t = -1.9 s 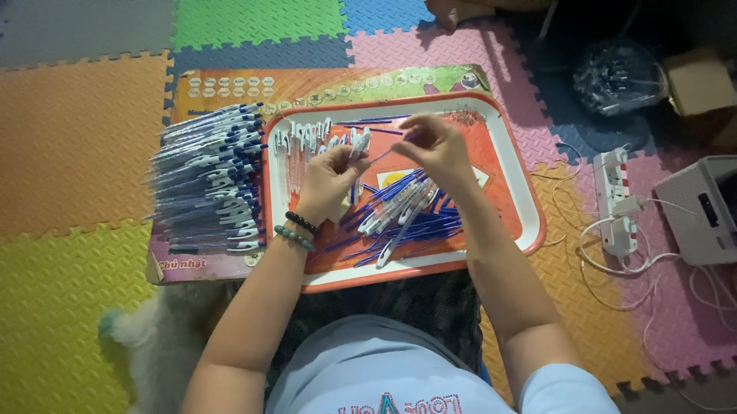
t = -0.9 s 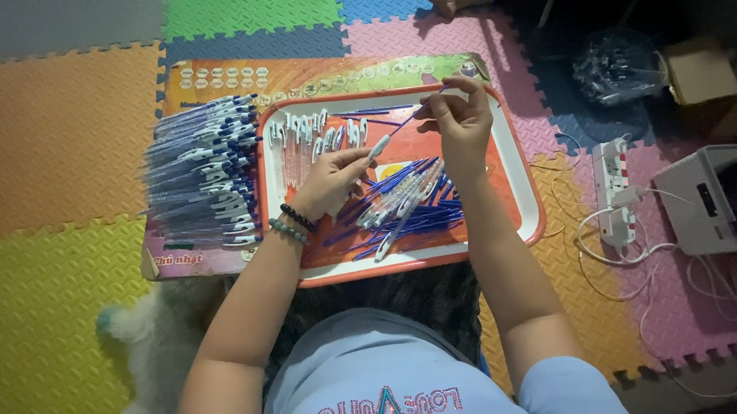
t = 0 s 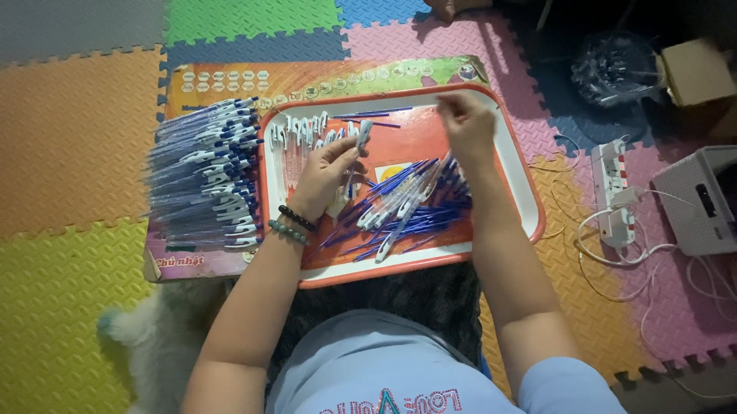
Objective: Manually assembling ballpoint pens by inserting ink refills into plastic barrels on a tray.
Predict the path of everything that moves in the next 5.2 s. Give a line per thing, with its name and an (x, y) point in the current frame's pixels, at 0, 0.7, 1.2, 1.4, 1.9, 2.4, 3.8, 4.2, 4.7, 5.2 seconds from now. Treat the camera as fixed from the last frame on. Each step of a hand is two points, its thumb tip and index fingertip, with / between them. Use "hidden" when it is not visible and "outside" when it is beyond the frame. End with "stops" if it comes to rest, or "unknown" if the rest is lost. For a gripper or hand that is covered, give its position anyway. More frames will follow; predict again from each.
clear pen barrel with white clip: (358, 147) (334, 139) (332, 137) (328, 136) (326, 133) (343, 137) (371, 154) stops
blue pen plunger: hidden (351, 184) (351, 184) (351, 184) (365, 169) (379, 154) (406, 114) (402, 111) (399, 116) (396, 122)
left hand: (355, 148)/(364, 137) (329, 136)/(340, 127) (324, 136)/(335, 125) (320, 133)/(331, 123) (322, 134)/(330, 128) (343, 140)/(346, 131) (367, 158)/(372, 147) stops
right hand: (440, 103)/(437, 97) (400, 127)/(396, 117) (408, 125)/(408, 122) (433, 116)/(435, 111) (356, 185)/(346, 182) (375, 161)/(375, 155) (401, 117)/(405, 95) (404, 113)/(409, 92) (394, 120)/(400, 104) (392, 124)/(394, 111)

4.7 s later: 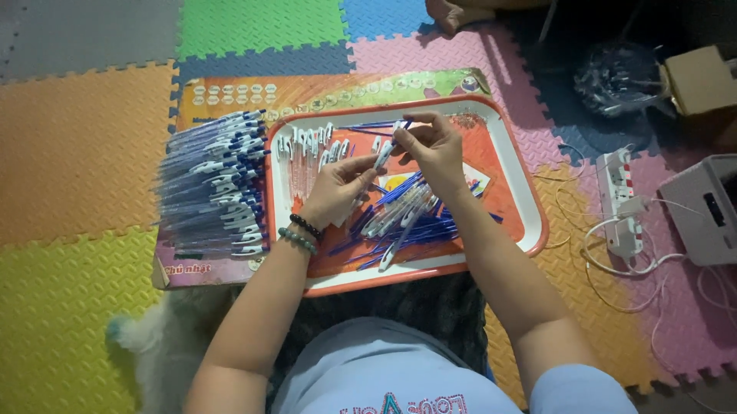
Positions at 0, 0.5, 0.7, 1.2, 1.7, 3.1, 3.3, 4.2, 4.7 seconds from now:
clear pen barrel with white clip: (379, 163) (378, 163) (377, 164) (377, 163) (373, 160) (372, 162) (371, 162) (205, 153) hidden
left hand: (374, 171)/(378, 155) (372, 169)/(377, 156) (372, 171)/(377, 156) (371, 171)/(375, 155) (367, 167)/(372, 155) (366, 167)/(374, 155) (363, 165)/(370, 153) (227, 157)/(224, 138) (226, 155)/(222, 133)
right hand: (399, 131)/(405, 116) (398, 135)/(399, 122) (405, 130)/(399, 123) (399, 135)/(398, 127) (399, 138)/(393, 135) (395, 143)/(387, 141) (395, 141)/(389, 134) (459, 109)/(457, 107) (505, 84)/(505, 83)

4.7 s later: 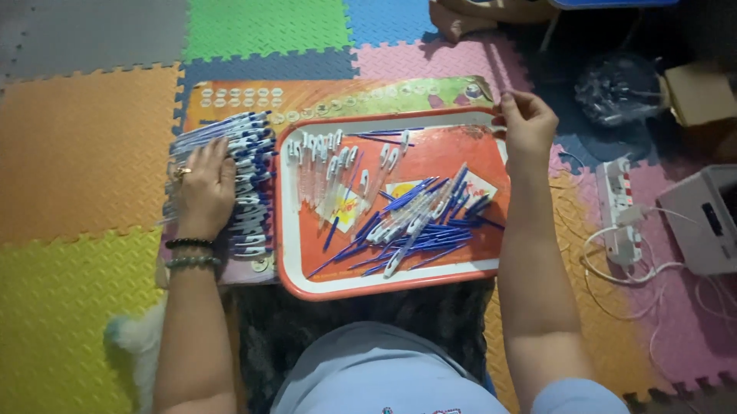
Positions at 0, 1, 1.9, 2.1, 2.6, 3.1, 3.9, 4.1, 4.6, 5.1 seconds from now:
clear pen barrel with white clip: (398, 155) (400, 154) (399, 158) (398, 156) (373, 144) (378, 145) (391, 161) (390, 158) (343, 176) (345, 186)
blue ink refill: (380, 139) (380, 139) (380, 139) (380, 139) (384, 146) (434, 113) (439, 127) (419, 134) hidden hidden
left hand: (231, 159)/(228, 137) (401, 175)/(387, 161) (388, 187)/(394, 171) (387, 187)/(393, 169) (376, 168)/(378, 149) (365, 169)/(373, 149) (378, 178)/(385, 163) (377, 177)/(385, 162) (342, 204)/(345, 183) (346, 219)/(346, 203)
right hand: (506, 95)/(507, 93) (433, 137)/(431, 124) (420, 120)/(426, 115) (414, 124)/(418, 120) (407, 152)/(409, 147) (471, 101)/(479, 90) (475, 99)/(485, 92) (439, 117)/(448, 99) (399, 189)/(394, 185) (368, 223)/(365, 215)

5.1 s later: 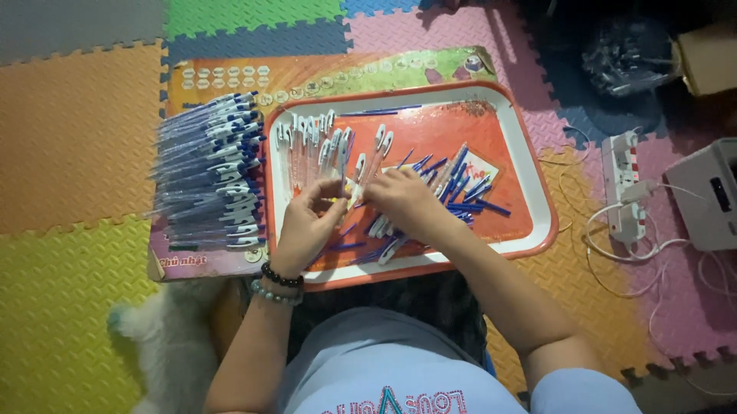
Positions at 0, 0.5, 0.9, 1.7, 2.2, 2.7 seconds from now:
clear pen barrel with white clip: (344, 167) (377, 200) (380, 199) (375, 206) (373, 207) (370, 202)
blue pen plunger: hidden (405, 151) (405, 152) (390, 167) (393, 173) (395, 177)
left hand: (345, 203)/(345, 185) (367, 233)/(369, 210) (366, 232)/(373, 211) (365, 232)/(371, 211) (360, 230)/(369, 210) (349, 224)/(358, 208)
right hand: (369, 206)/(365, 197) (407, 153)/(413, 130) (406, 156)/(413, 135) (395, 167)/(397, 151) (403, 172)/(403, 161) (398, 181)/(393, 178)

